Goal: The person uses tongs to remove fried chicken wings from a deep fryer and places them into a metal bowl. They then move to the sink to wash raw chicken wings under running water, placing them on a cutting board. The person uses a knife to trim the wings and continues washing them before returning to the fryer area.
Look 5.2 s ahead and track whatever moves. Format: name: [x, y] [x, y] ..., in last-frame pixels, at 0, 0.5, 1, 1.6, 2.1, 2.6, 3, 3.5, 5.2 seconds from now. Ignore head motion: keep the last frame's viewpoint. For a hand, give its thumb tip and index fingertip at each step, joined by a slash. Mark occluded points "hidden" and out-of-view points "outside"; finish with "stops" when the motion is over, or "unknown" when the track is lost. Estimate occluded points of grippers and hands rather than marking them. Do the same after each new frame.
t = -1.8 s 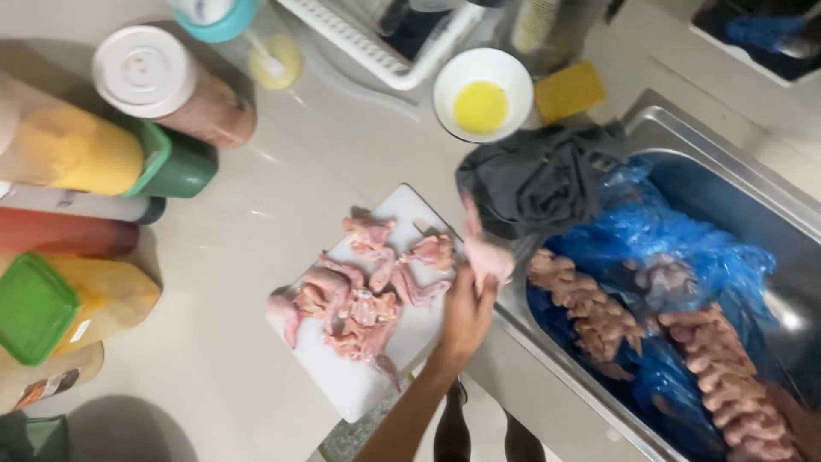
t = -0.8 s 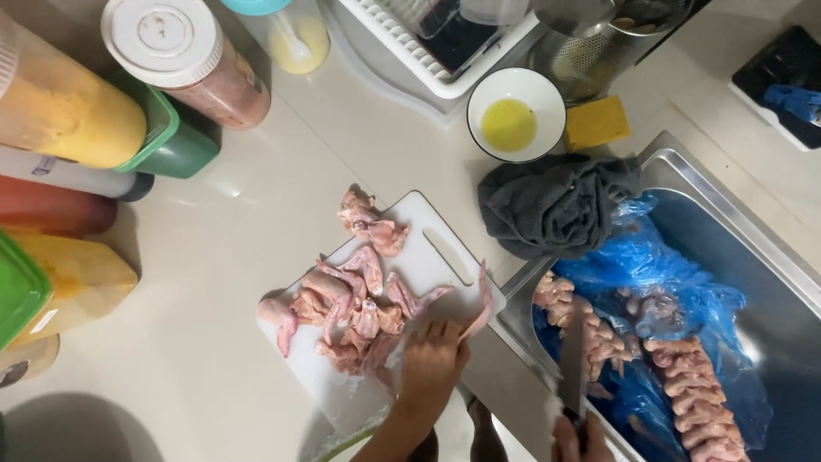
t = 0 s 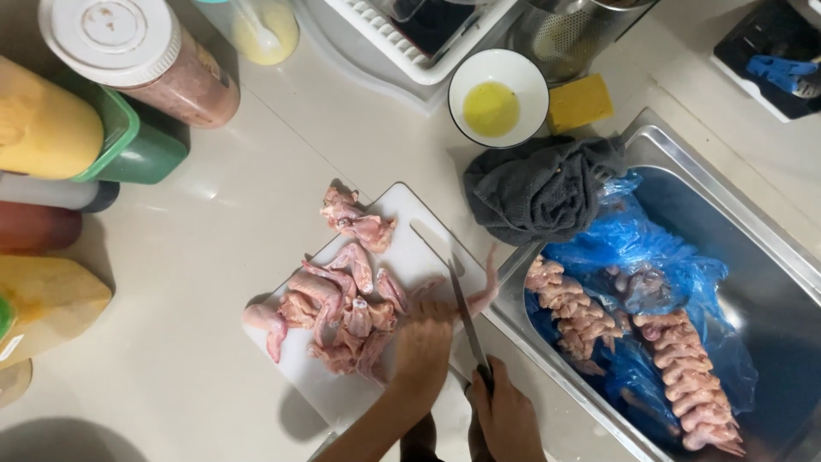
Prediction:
black-handled kitchen knife: [470, 327] [454, 309] [455, 306] [468, 318] [467, 342] [508, 347] [560, 346] [539, 412] hidden
raw chicken wing: [476, 300] [473, 300] [470, 290] [484, 300] [485, 302] [485, 302] [498, 277] hidden hidden
pile of cut chicken wings: [336, 298] [336, 298] [336, 298] [336, 298] [336, 298] [347, 291] [346, 295] [359, 277] [384, 236]
left hand: [435, 354]/[431, 355] [430, 315]/[438, 327] [432, 307]/[434, 306] [435, 309]/[431, 311] [431, 297]/[428, 285] [388, 301]/[380, 258] [500, 300]/[502, 292] [405, 316]/[395, 286] [522, 431]/[527, 426]
right hand: [476, 379]/[484, 362] [466, 358]/[475, 348] [465, 356]/[476, 350] [478, 365]/[487, 356] [471, 386]/[480, 381] [505, 392]/[513, 380] [545, 386]/[544, 385] [532, 446]/outside unknown

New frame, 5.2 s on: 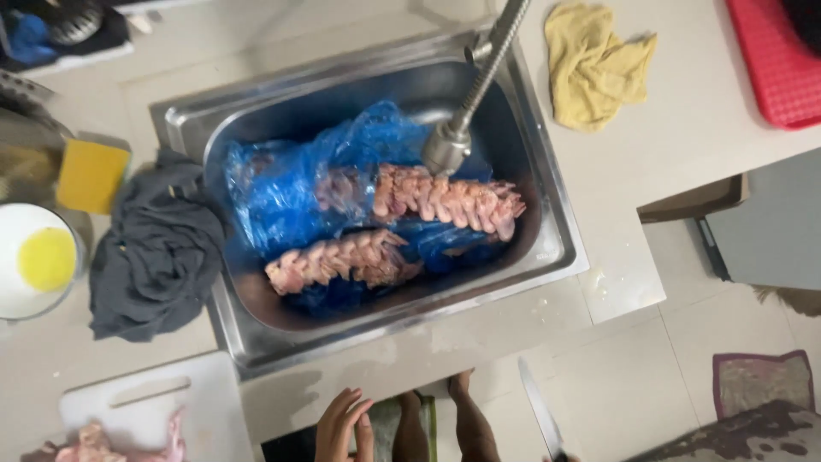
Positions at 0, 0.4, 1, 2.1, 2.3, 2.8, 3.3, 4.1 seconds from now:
black-handled kitchen knife: hidden [545, 372] [482, 225] [444, 263] [428, 268] [467, 301] [479, 293] [487, 300]
left hand: [367, 416]/[374, 403] [338, 333]/[335, 314] [384, 213]/[384, 212] [471, 68]/[474, 32] [473, 69]/[476, 35] [478, 80]/[493, 100] [487, 146]/[466, 118] [382, 254]/[381, 250]

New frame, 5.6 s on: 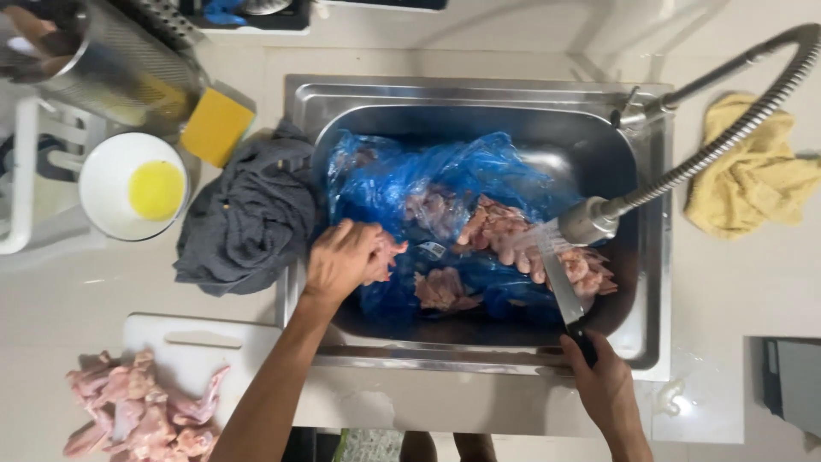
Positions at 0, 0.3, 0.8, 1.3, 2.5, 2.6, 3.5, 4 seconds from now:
black-handled kitchen knife: [564, 293] [561, 299] [526, 323] [576, 323] [713, 263] [713, 263] [713, 263] hidden
raw chicken wing: hidden hidden hidden hidden [440, 265] [423, 270] [490, 260] [352, 369]
shorter frozen block of chicken wings: [376, 254] [366, 271] [371, 292] [413, 293] [418, 289] [405, 293] [434, 292] [432, 290]
left hand: [385, 238]/[375, 238] [387, 240]/[371, 262] [362, 252]/[349, 254] [405, 311]/[407, 279] [427, 265]/[435, 246] [410, 263]/[418, 253] [424, 280]/[426, 269] [357, 384]/[358, 365]
right hand: [566, 339]/[579, 338] [563, 348]/[566, 364] [536, 369]/[554, 355] [580, 377]/[600, 364] [425, 291]/[436, 257] [407, 294]/[412, 260] [462, 262]/[470, 239] [362, 407]/[362, 392]

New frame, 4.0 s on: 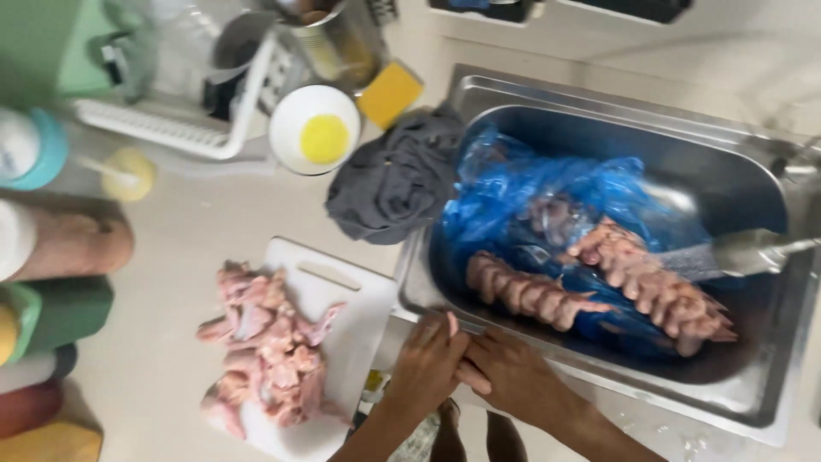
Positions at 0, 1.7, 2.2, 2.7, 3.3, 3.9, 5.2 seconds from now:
black-handled kitchen knife: hidden hidden [744, 398] [327, 347] [349, 338] [344, 359] [365, 381]
raw chicken wing: [455, 336] [309, 402] [268, 403] [241, 421] [281, 368] [258, 408] [291, 384]
left hand: [458, 351]/[463, 334] [354, 348]/[350, 347] [345, 347]/[327, 330] [335, 361]/[337, 348] [345, 352]/[342, 349] [335, 366]/[345, 364] [345, 356]/[341, 360]

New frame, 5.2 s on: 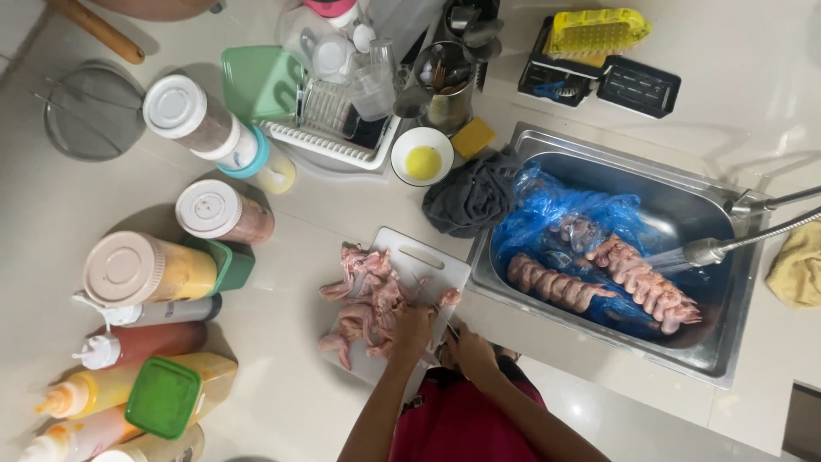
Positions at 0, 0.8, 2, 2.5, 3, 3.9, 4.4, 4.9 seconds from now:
black-handled kitchen knife: [452, 331] [433, 297] [446, 328] [461, 304] [443, 325] [466, 300] [426, 272] [403, 293]
left hand: [435, 315]/[428, 320] [441, 319]/[430, 314] [413, 319]/[413, 314] [431, 275]/[434, 278] [425, 338]/[425, 337] [349, 330]/[339, 322] [344, 328]/[325, 320] [371, 259]/[363, 256]
right hand: [446, 337]/[458, 335] [439, 326]/[451, 323] [470, 359]/[471, 352] [464, 333]/[471, 344] [454, 349]/[465, 355] [469, 330]/[475, 335] [433, 295]/[447, 288] [408, 320]/[412, 300]

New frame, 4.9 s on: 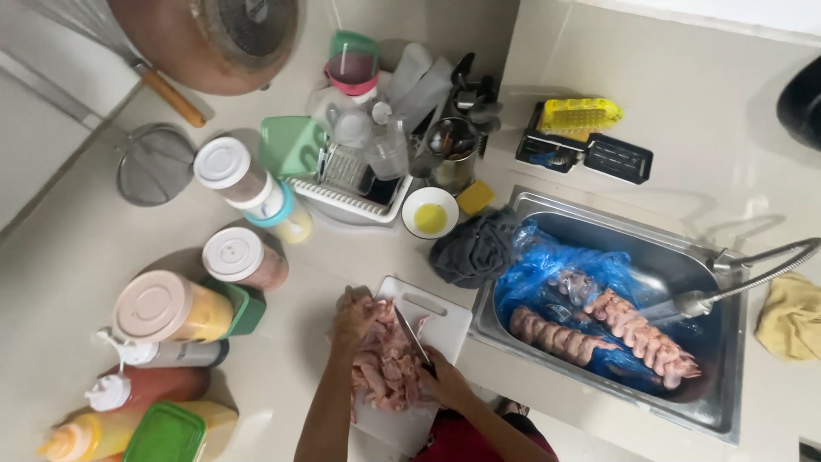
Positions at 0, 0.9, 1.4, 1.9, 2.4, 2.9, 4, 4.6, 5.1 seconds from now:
black-handled kitchen knife: [413, 339] [396, 354] [572, 369] [783, 402] [801, 369] stops
shorter frozen block of chicken wings: [557, 338] [557, 338] [557, 338] [542, 334] [541, 334] [597, 324] [623, 362] [642, 335] [636, 335]
left hand: [382, 305]/[373, 302] [348, 345]/[346, 339] [501, 344]/[502, 331] [595, 340]/[574, 326] [597, 353]/[569, 326] [622, 339]/[585, 314] [646, 402]/[624, 339] [621, 376]/[616, 328] [630, 381]/[612, 336]
right hand: [417, 365]/[421, 346] [408, 379]/[413, 358] [570, 393]/[577, 402] [766, 427]/[781, 440] [708, 362]/[708, 353] [619, 346]/[619, 322] [603, 359]/[612, 368] [646, 322]/[655, 358] [634, 313]/[646, 340]

